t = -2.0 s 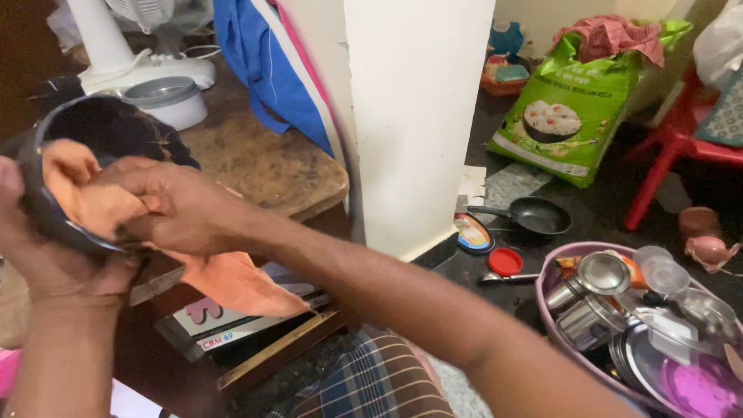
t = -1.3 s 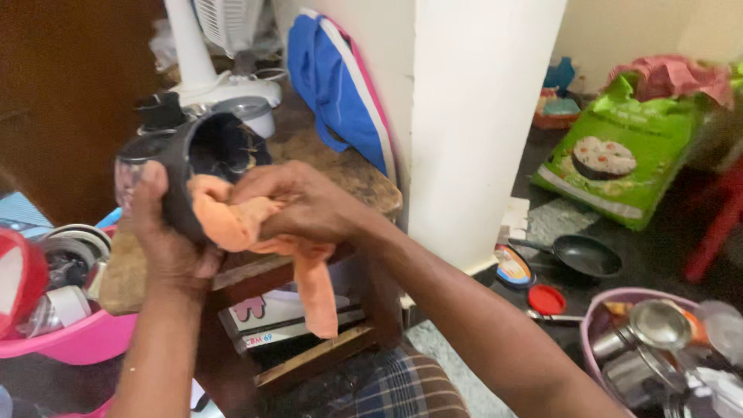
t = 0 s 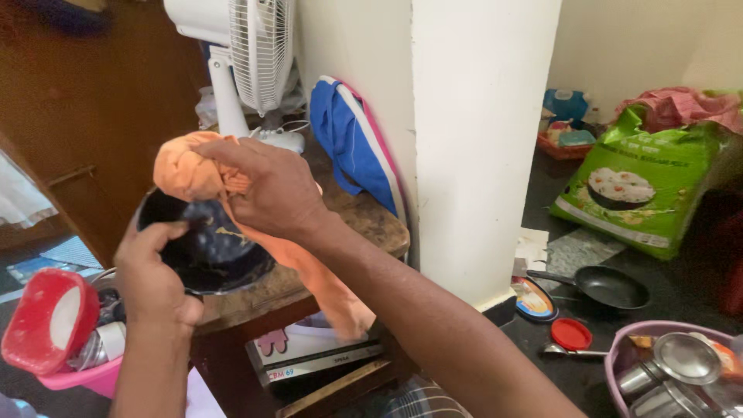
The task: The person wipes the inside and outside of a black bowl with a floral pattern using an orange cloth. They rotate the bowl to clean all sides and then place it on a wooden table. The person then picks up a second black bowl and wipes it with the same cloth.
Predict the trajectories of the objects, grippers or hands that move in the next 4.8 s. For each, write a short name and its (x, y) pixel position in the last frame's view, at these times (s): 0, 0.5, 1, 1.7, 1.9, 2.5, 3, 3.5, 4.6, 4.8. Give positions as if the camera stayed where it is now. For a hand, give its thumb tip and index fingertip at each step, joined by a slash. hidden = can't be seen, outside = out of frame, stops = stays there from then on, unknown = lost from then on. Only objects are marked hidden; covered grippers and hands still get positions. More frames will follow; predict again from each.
black bowl: (207, 238) (201, 229) (215, 264) (224, 221) (220, 228) hidden hidden hidden (188, 262) (187, 251)
orange cloth: (261, 232) (272, 254) (273, 222) (300, 218) (283, 222) (185, 284) (196, 241) (230, 235) (240, 248) (210, 254)
left hand: (177, 230)/(176, 190) (174, 233)/(167, 198) (207, 244)/(230, 233) (186, 217)/(207, 220) (195, 200)/(215, 228) (170, 208)/(191, 219) (196, 199)/(190, 207) (118, 219)/(156, 189) (123, 238)/(155, 272) (111, 233)/(133, 245)
right hand: (210, 189)/(205, 147) (230, 191)/(237, 153) (235, 177)/(223, 164) (237, 160)/(232, 135) (241, 162)/(238, 147) (175, 252)/(177, 186) (236, 177)/(235, 168) (191, 140)/(201, 139) (206, 146)/(187, 147) (170, 155)/(174, 141)

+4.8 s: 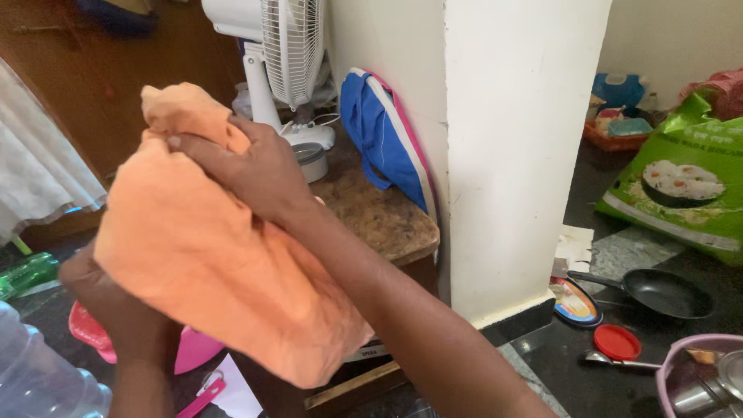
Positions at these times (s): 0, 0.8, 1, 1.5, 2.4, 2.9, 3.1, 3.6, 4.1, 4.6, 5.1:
black bowl: (203, 244) (203, 207) (193, 209) (109, 198) (238, 180) (278, 203) (281, 230) (290, 236) stops
orange cloth: (215, 250) (278, 218) (270, 222) (298, 195) (355, 236) stops
floral patterned bowl: (199, 220) (199, 220) (199, 220) (199, 220) (199, 220) (203, 226) (217, 214) (215, 216) (221, 223) (239, 223) (240, 219)
left hand: (128, 226)/(150, 237) (141, 241)/(177, 207) (133, 226)/(164, 194) (58, 214)/(83, 181) (173, 198)/(188, 194) (205, 206)/(212, 218) (207, 205)/(206, 219) (207, 205)/(203, 219) (202, 200)/(213, 225) (181, 211)/(182, 208) (176, 215)/(172, 206)
right hand: (182, 149)/(189, 135) (229, 165)/(224, 164) (247, 174)/(241, 171) (286, 117)/(313, 89) (270, 134)/(259, 138) (306, 160)/(294, 168) (293, 176)/(286, 185) (291, 170)/(284, 199) (283, 202)/(287, 199) (283, 197)/(290, 201) (284, 195)/(288, 199)

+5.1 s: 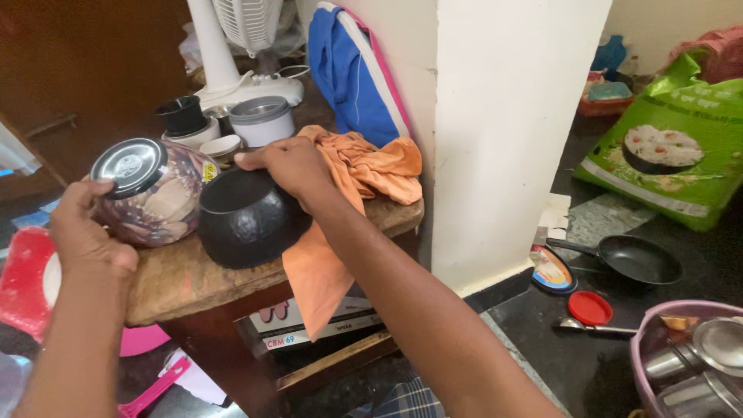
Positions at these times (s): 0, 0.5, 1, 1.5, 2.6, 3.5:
black bowl: (253, 217) (257, 218) (249, 220) (246, 240) hidden hidden
orange cloth: (346, 195) (346, 195) (346, 195) (346, 195) (346, 195) (335, 222)
floral patterned bowl: (153, 193) (119, 188) (165, 153) (201, 191) (210, 194) (202, 193)
left hand: (101, 183)/(96, 172) (54, 196)/(61, 170) (88, 153)/(113, 133) (152, 162)/(163, 165) (256, 228)/(157, 161) (271, 231)/(170, 159)
right hand: (243, 160)/(249, 165) (246, 161)/(250, 163) (276, 131)/(280, 159) (270, 126)/(279, 155) (259, 129)/(260, 148) (295, 176)/(302, 144)

